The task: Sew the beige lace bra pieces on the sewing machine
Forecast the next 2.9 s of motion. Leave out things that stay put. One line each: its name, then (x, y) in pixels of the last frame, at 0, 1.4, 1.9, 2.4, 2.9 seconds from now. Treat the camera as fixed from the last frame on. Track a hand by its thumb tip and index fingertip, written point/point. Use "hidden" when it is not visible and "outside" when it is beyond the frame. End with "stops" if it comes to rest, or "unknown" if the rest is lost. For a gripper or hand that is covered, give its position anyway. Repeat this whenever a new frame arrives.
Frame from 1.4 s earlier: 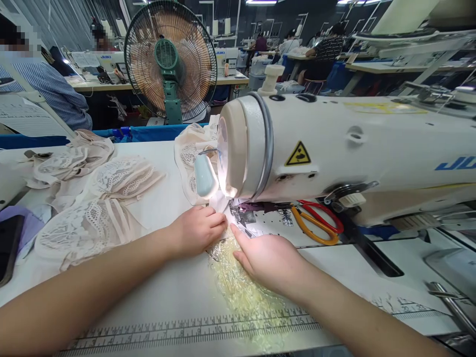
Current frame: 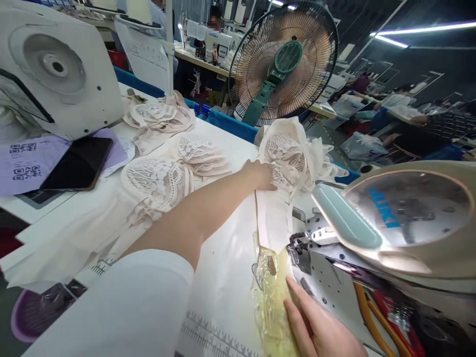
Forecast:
beige lace bra piece: (279, 178) (221, 231) (207, 237) (210, 239) (204, 235)
beige elastic strip: hidden (292, 264) (316, 304) (336, 331) (305, 296)
left hand: (277, 189)/(271, 171) (261, 299)/(238, 289) (265, 210)/(260, 195) (256, 207)/(255, 188) (238, 197)/(238, 199)

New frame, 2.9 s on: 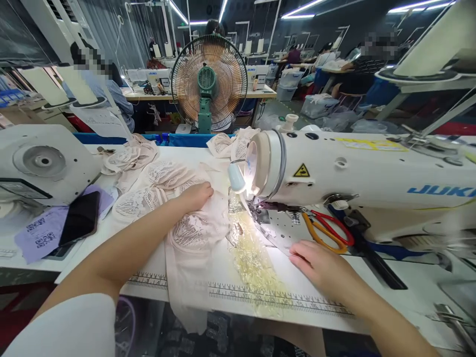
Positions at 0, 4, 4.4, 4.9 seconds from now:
beige lace bra piece: (195, 233) (212, 240) (214, 251) (211, 237)
beige elastic strip: (269, 241) (265, 264) (263, 256) (263, 256)
left hand: (209, 195)/(211, 196) (230, 337)/(226, 303) (221, 235)/(225, 225) (198, 237)/(196, 228)
right hand: (290, 254)/(296, 263) (281, 330)/(268, 317) (240, 301)/(237, 304) (249, 336)/(240, 301)

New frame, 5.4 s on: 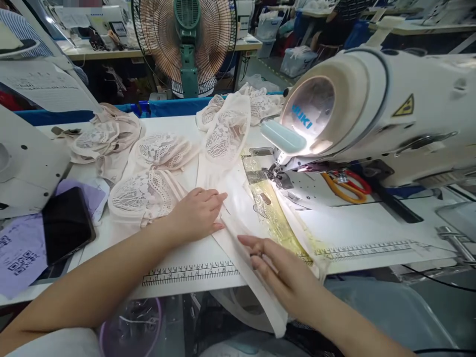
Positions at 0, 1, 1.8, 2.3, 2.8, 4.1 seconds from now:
beige lace bra piece: (227, 213) (229, 202) (230, 203) (230, 202) (227, 204) (222, 194)
small metal blade tool: hidden (237, 216) (246, 227) (237, 217) (268, 247) (221, 211)
left hand: (222, 225)/(222, 207) (230, 263)/(240, 228) (231, 264)/(245, 228) (231, 262)/(244, 227) (226, 258)/(233, 221) (224, 271)/(227, 224)
right hand: (256, 264)/(251, 265) (245, 219)/(247, 229) (262, 234)/(255, 241) (250, 224)/(247, 233) (272, 250)/(270, 260) (231, 220)/(231, 225)

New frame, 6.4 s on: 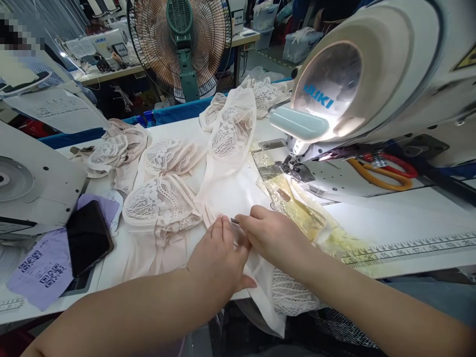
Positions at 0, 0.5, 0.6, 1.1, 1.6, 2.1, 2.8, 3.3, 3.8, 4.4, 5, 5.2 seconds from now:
beige lace bra piece: (232, 198) (233, 200) (235, 200) (233, 199) (237, 206) (241, 214) (248, 222) (245, 214) (244, 212) (248, 228) (248, 217) (246, 212)
small metal blade tool: (234, 221) (246, 226) (253, 230) (235, 222) (274, 229) (280, 254) (326, 294) (287, 246) (276, 244) (318, 295) (315, 288) (314, 285)
left hand: (251, 286)/(245, 235) (249, 289)/(248, 234) (250, 288)/(251, 234) (249, 287)/(245, 236) (246, 285)/(246, 233) (259, 280)/(247, 263) (277, 267)/(264, 255) (297, 298)/(283, 258) (299, 298)/(283, 257) (239, 239)/(236, 228) (228, 211)/(224, 204) (237, 207)/(233, 190)
right hand: (249, 229)/(243, 230) (264, 236)/(257, 239) (273, 239)/(264, 241) (247, 231)/(245, 232) (291, 240)/(287, 252) (289, 260)/(268, 250) (337, 299)/(341, 311) (301, 254)/(295, 252) (289, 249)/(278, 245) (332, 299)/(319, 300) (337, 289)/(314, 291) (334, 286)/(309, 284)

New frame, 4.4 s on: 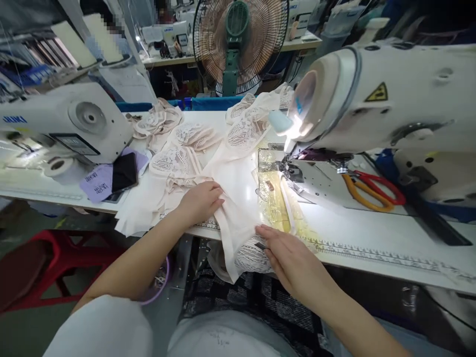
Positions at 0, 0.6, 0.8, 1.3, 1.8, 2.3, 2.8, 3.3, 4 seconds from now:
beige lace bra piece: (232, 198) (236, 192) (237, 190) (228, 192) (235, 192) (233, 190) (235, 184) stops
small metal blade tool: (260, 246) (262, 246) (263, 245) (264, 247) (269, 251) (271, 229) (251, 212) (268, 221) (269, 223)
left hand: (222, 202)/(224, 197) (221, 181)/(221, 178) (230, 183)/(232, 171) (201, 191)/(200, 191) (222, 207)/(221, 187) (254, 249)/(254, 223) (255, 248)/(258, 224) (254, 243)/(260, 225) (253, 241)/(260, 224)
right hand: (268, 249)/(260, 249) (277, 250)/(261, 248) (277, 249)/(261, 244) (278, 250)/(266, 251) (274, 251)/(266, 252) (280, 235)/(272, 239) (261, 217)/(253, 213) (283, 230)/(271, 225) (290, 236)/(273, 229)

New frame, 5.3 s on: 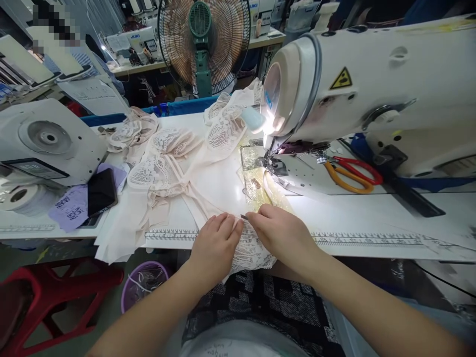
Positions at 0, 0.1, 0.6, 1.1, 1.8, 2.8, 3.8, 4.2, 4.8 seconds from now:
small metal blade tool: (244, 217) (243, 218) (250, 219) (253, 222) (261, 223) (249, 220) (233, 206) (238, 207) (246, 210)
left hand: (230, 238)/(241, 222) (230, 239)/(241, 222) (230, 238)/(242, 221) (229, 237)/(241, 222) (228, 237)/(241, 221) (236, 228)/(233, 210) (242, 233)/(237, 213) stops
right hand: (257, 222)/(254, 227) (255, 221)/(252, 225) (268, 227)/(262, 231) (268, 227)/(262, 232) (279, 230)/(274, 237) (257, 217)/(266, 229) (246, 210)/(239, 212) (253, 210)/(245, 211) (267, 213)/(255, 215)

